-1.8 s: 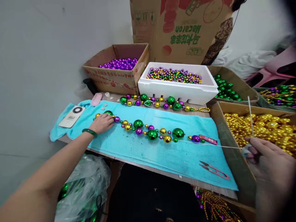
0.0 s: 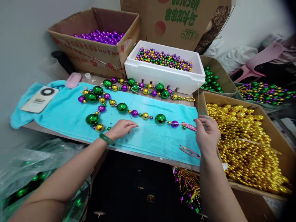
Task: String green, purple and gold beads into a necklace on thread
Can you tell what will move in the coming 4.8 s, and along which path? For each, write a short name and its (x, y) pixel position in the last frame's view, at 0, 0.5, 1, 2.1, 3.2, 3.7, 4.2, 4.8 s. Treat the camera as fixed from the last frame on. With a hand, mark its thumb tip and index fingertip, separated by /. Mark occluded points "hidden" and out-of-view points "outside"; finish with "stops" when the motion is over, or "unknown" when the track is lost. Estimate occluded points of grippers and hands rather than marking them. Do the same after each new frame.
green, purple and gold bead necklace on thread: (121, 109) (123, 109) (130, 107) stops
strand of small gold beads: hidden hidden hidden hidden (218, 126) (216, 137) (247, 141) (246, 130)
right hand: (197, 121)/(195, 122) (179, 133)/(176, 133) (254, 136)/(244, 133) unknown

